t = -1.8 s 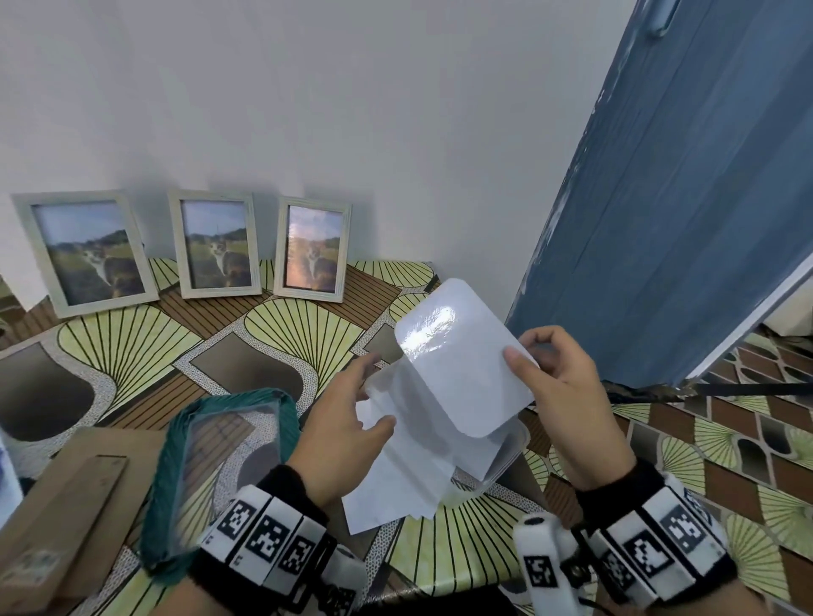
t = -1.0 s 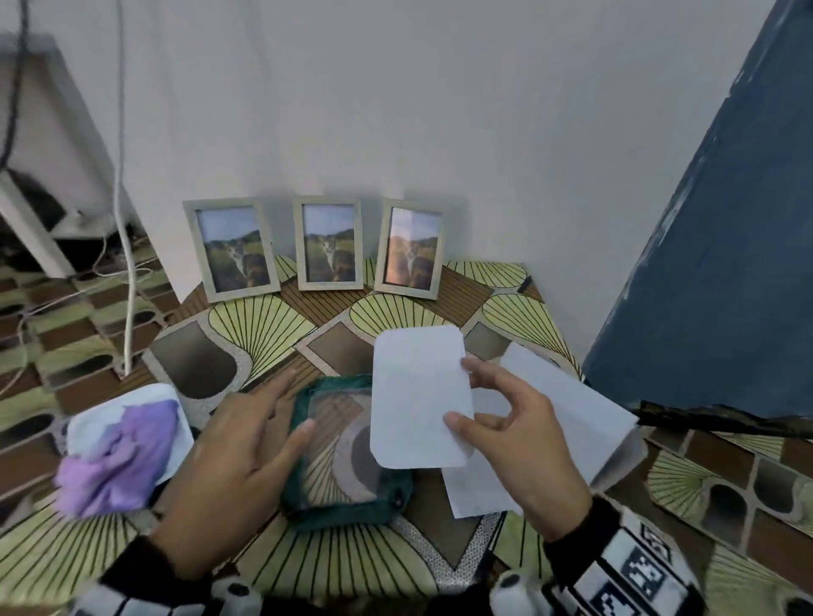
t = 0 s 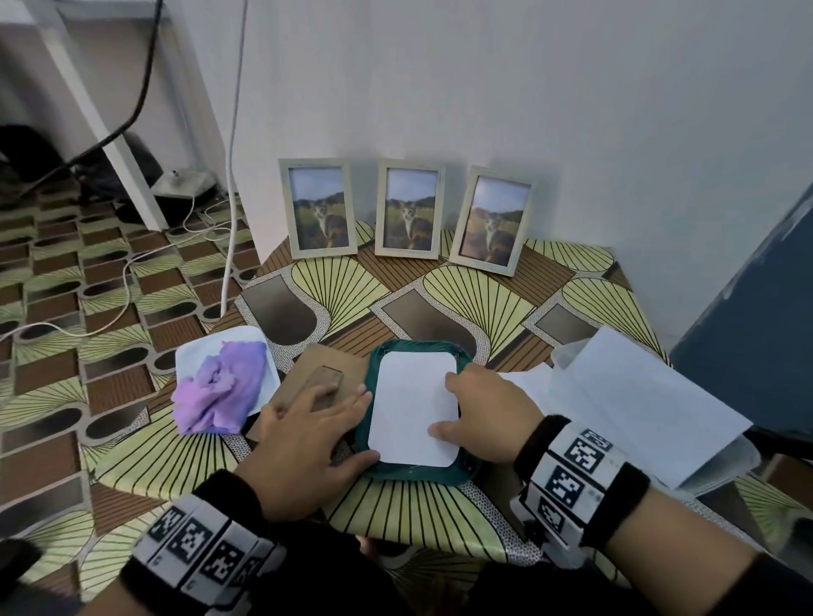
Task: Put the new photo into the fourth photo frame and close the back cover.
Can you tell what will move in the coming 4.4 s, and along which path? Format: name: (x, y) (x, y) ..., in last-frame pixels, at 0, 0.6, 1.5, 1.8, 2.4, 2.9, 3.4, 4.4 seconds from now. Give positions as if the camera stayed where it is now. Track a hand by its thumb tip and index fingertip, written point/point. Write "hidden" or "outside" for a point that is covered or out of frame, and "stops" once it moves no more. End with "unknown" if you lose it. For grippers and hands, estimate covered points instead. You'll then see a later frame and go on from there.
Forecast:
brown cardboard back cover: (315, 400) (315, 400) (313, 449) (309, 390) (404, 396) (410, 407) (419, 409) (424, 406)
left hand: (381, 446)/(377, 381) (370, 448)/(363, 370) (294, 505)/(331, 454) (260, 438)/(297, 392) (385, 441)/(434, 393) (415, 466)/(431, 384) (417, 465)/(400, 376) (427, 439)/(438, 377)
right hand: (426, 425)/(451, 402) (431, 415)/(434, 387) (437, 435)/(434, 390) (434, 435)/(432, 392) (444, 436)/(441, 395) (459, 446)/(461, 416) (468, 435)/(449, 392) (472, 437)/(455, 391)

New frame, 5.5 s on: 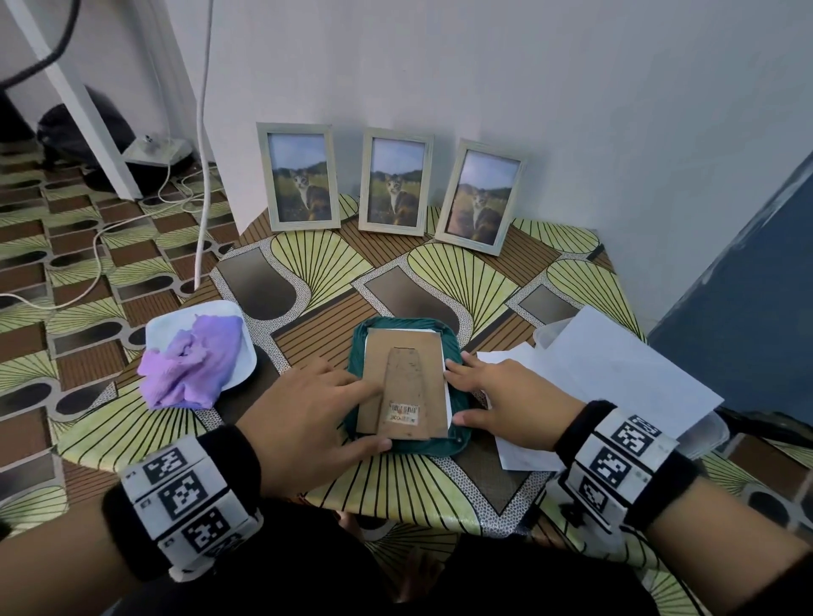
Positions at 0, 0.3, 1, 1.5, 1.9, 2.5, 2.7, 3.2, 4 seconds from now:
green photo frame: (406, 386) (406, 386) (406, 386) (404, 390) (402, 395) (392, 400) (391, 400) (391, 399) (390, 393)
brown cardboard back cover: (404, 385) (407, 384) (402, 388) (402, 388) (400, 393) (390, 397) (390, 397) (391, 397) (389, 390)
left hand: (396, 442)/(389, 390) (400, 418)/(390, 393) (357, 412)/(373, 389) (380, 335)/(376, 324) (372, 345)/(369, 327) (362, 348)/(361, 327) (363, 349)/(363, 330) (362, 349)/(363, 333) (344, 368)/(342, 351)
right hand: (452, 415)/(439, 361) (453, 418)/(440, 361) (446, 395)/(448, 391) (435, 339)/(437, 329) (425, 345)/(431, 327) (416, 350)/(424, 330) (416, 350)/(423, 332) (416, 351)/(420, 333) (426, 348)/(429, 338)

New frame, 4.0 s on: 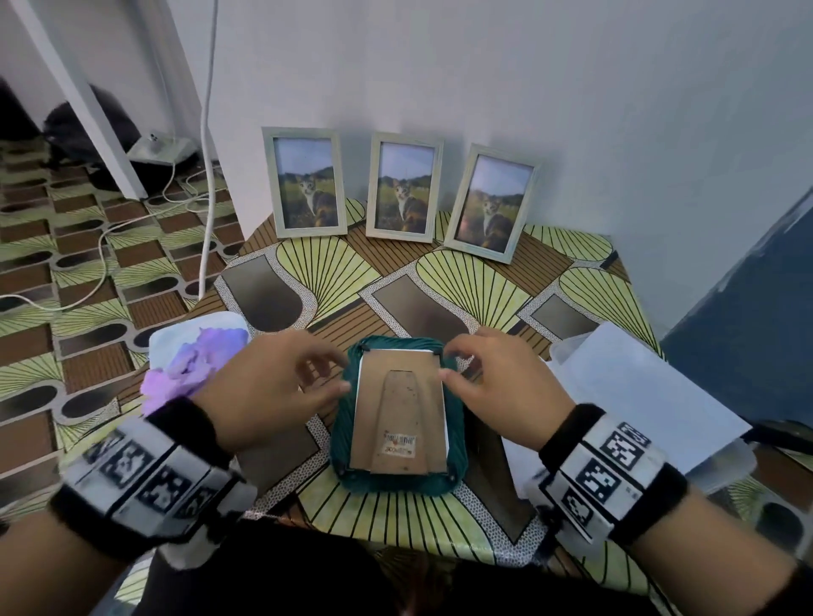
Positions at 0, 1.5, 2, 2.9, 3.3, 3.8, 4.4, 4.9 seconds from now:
green photo frame: (400, 414) (398, 415) (399, 415) (395, 414) (392, 411) (385, 417) (379, 412) (366, 423)
brown cardboard back cover: (399, 411) (398, 413) (399, 414) (395, 411) (392, 408) (384, 414) (379, 409) (367, 419)
left hand: (353, 388)/(351, 369) (354, 469)/(353, 467) (355, 473)/(350, 472) (369, 471)/(364, 468) (360, 466)/(360, 452) (292, 413)/(296, 405) (377, 483)/(405, 420) (315, 531)/(356, 426)
right hand: (438, 366)/(440, 355) (434, 463)/(435, 460) (435, 465)/(429, 446) (431, 455)/(453, 462) (428, 456)/(446, 467) (429, 408)/(440, 414) (439, 368)/(431, 350) (424, 437)/(443, 431)

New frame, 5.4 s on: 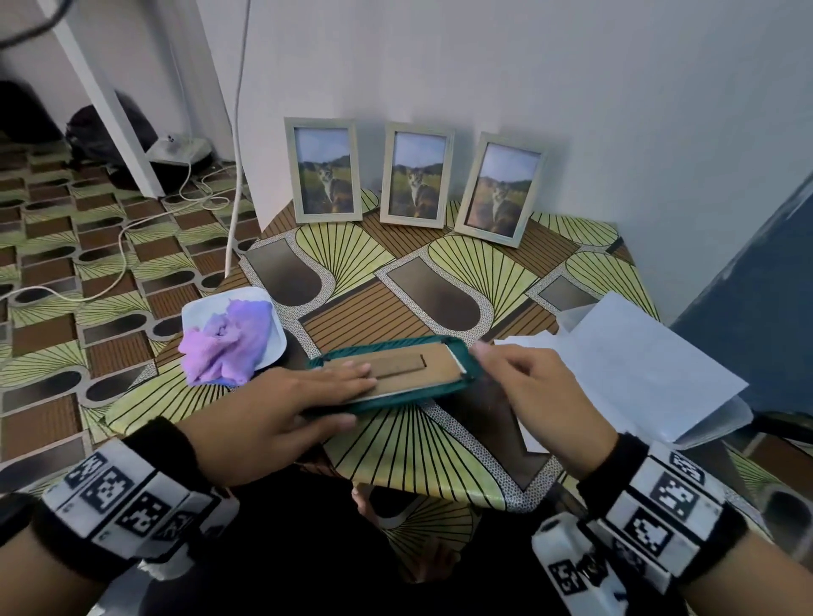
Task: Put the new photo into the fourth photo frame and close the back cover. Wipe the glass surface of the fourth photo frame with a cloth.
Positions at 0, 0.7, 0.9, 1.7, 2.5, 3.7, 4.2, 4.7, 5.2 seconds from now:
cat photo with white back and rounded corners: hidden (380, 334) (391, 357) (396, 369) stops
green photo frame: (394, 373) (378, 335) (390, 360) (395, 373) stops
purple cloth: (227, 343) (227, 343) (227, 343) (239, 340) (396, 349) (408, 344) (409, 332) (382, 337) (394, 392)
left hand: (353, 419)/(382, 372) (336, 313)/(351, 310) (349, 373)/(368, 360) (258, 374)/(254, 321) (392, 377)/(408, 339) (370, 409)/(367, 314) (368, 432)/(370, 313) stops
right hand: (479, 341)/(461, 360) (426, 347)/(406, 349) (422, 376)/(427, 347) (416, 392)/(431, 359) (435, 375)/(427, 364) (415, 375)/(381, 337) (401, 364)/(392, 322) (373, 381)/(365, 327) (420, 427)/(364, 388)

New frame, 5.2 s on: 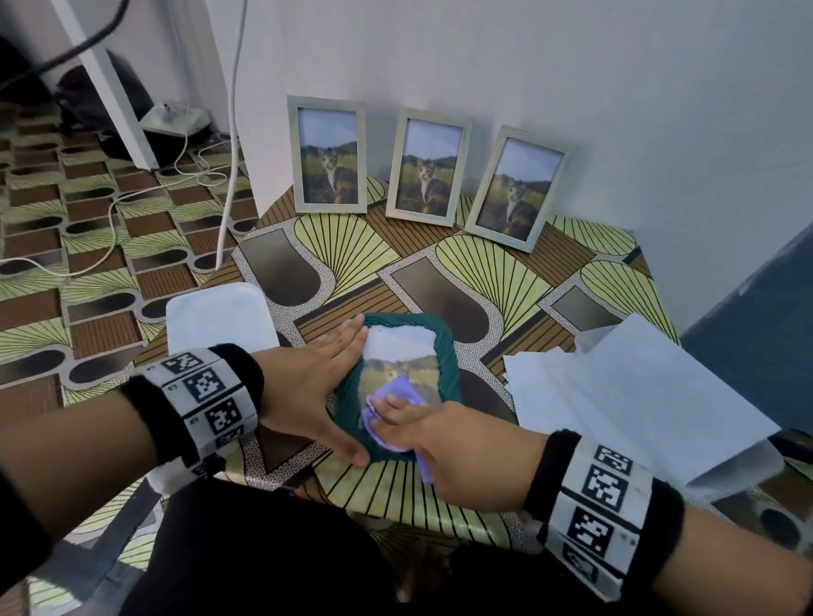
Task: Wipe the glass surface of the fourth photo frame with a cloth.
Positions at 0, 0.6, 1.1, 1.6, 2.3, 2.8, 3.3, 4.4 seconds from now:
purple cloth: (395, 413) (428, 358) (387, 342) (393, 409) (422, 344) (385, 351) (420, 410) (383, 384)
left hand: (372, 460)/(366, 323) (372, 458)/(370, 323) (370, 454)/(372, 320) (369, 458)/(367, 320) (369, 461)/(370, 318) (376, 444)/(372, 322) (372, 431)/(367, 329) (370, 434)/(367, 326)
right hand: (422, 453)/(362, 405) (448, 389)/(404, 348) (389, 380)/(364, 323) (418, 432)/(356, 411) (434, 371)/(397, 327) (380, 393)/(356, 329) (444, 444)/(385, 407) (387, 414)/(348, 380)

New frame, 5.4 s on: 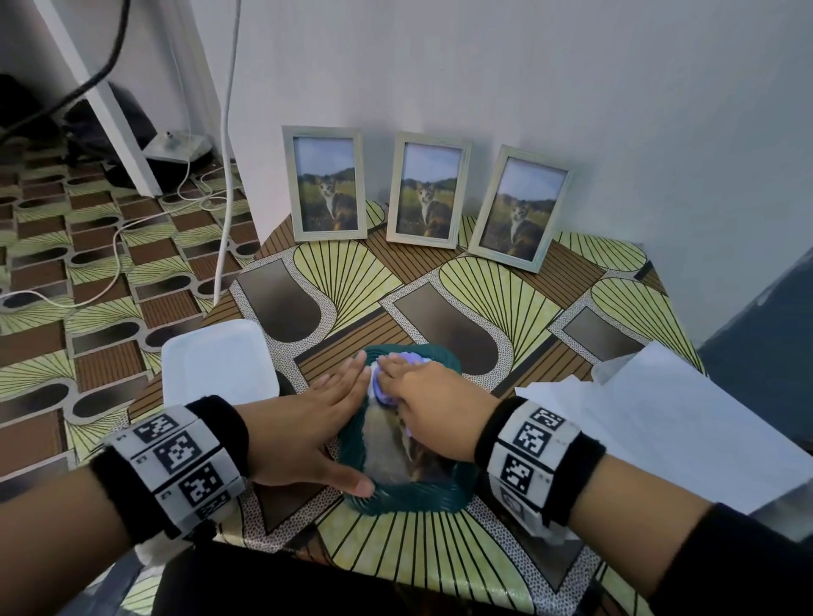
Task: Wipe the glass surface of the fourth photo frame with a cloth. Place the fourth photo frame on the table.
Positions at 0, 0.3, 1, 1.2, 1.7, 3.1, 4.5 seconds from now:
purple cloth: (398, 378) (419, 400) (434, 401) (426, 398) (407, 412) (224, 381) (212, 393)
left hand: (377, 490)/(374, 362) (376, 489)/(371, 355) (454, 418)/(424, 399) (423, 411)/(414, 402) (420, 452)/(430, 385) (256, 427)/(263, 351) (378, 451)/(343, 432)
right hand: (392, 403)/(371, 357) (441, 332)/(422, 343) (477, 438)/(446, 415) (476, 441)/(446, 412) (471, 439)/(437, 421) (424, 431)/(418, 397) (448, 425)/(432, 419)

